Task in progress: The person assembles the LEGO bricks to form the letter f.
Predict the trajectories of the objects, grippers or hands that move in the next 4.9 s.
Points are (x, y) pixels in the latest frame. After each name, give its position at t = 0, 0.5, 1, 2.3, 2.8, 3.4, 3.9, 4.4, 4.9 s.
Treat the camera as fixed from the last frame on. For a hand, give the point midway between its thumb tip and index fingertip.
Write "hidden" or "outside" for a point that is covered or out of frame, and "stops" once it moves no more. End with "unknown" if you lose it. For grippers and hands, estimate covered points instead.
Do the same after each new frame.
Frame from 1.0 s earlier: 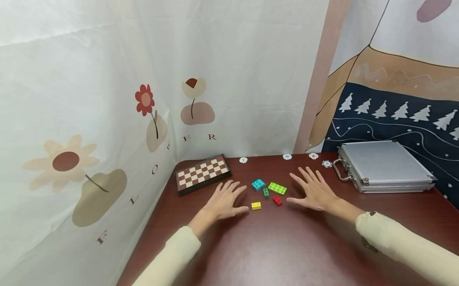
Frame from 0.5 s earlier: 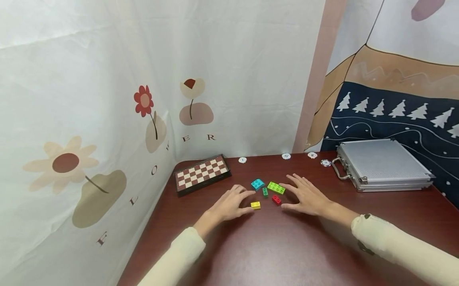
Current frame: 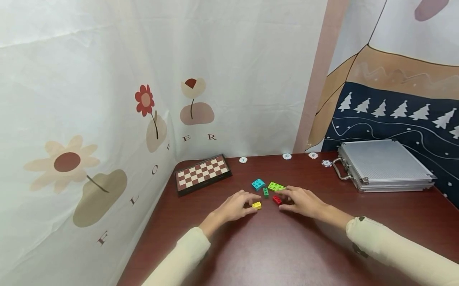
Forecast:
red LEGO brick: (278, 200) (277, 201) (278, 203) (259, 201) (258, 201) stops
right hand: (272, 201) (270, 204) (271, 206) (251, 204) (249, 204) (249, 204) (250, 205) (253, 202) (266, 187)

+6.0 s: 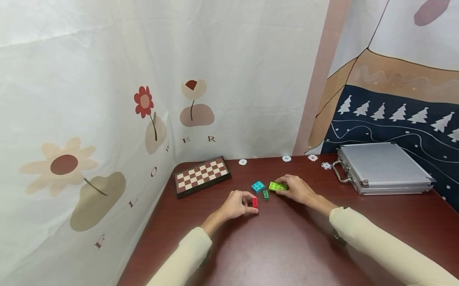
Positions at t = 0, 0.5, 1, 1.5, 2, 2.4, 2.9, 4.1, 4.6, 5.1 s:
long lime green LEGO brick: (278, 187) (271, 188) (259, 198) (257, 201) stops
right hand: (270, 187) (263, 190) (252, 200) (248, 203) (248, 202) (248, 203) (252, 197) (260, 198) (261, 197) (260, 188)

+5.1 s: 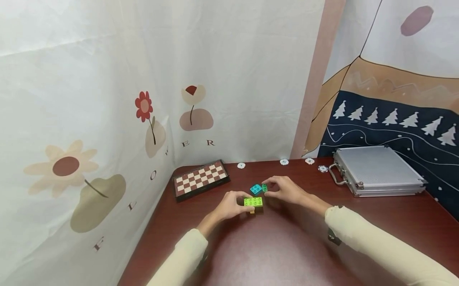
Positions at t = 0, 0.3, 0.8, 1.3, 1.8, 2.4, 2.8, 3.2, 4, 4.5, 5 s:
small dark green LEGO brick: (265, 188) (256, 191) (251, 196) stops
turquoise LEGO brick: (256, 189) (256, 189) (256, 189) (256, 189) (256, 189) (256, 189) (256, 189) (256, 189) (264, 192) (270, 198) (272, 196)
right hand: (258, 190) (250, 193) (244, 199) (243, 201) (244, 202) (244, 201) (254, 190) (251, 189) (256, 194) (261, 200) (263, 197)

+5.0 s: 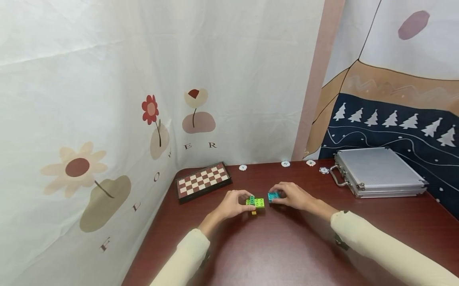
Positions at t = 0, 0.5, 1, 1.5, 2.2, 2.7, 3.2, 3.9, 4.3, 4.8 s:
turquoise LEGO brick: (273, 196) (271, 187) (260, 189) (255, 194) (256, 196) (256, 196) (255, 195) (255, 196) (256, 196) (260, 194)
right hand: (264, 198) (263, 189) (252, 192) (246, 197) (247, 198) (246, 198) (245, 199) (246, 199) (246, 199) (252, 197)

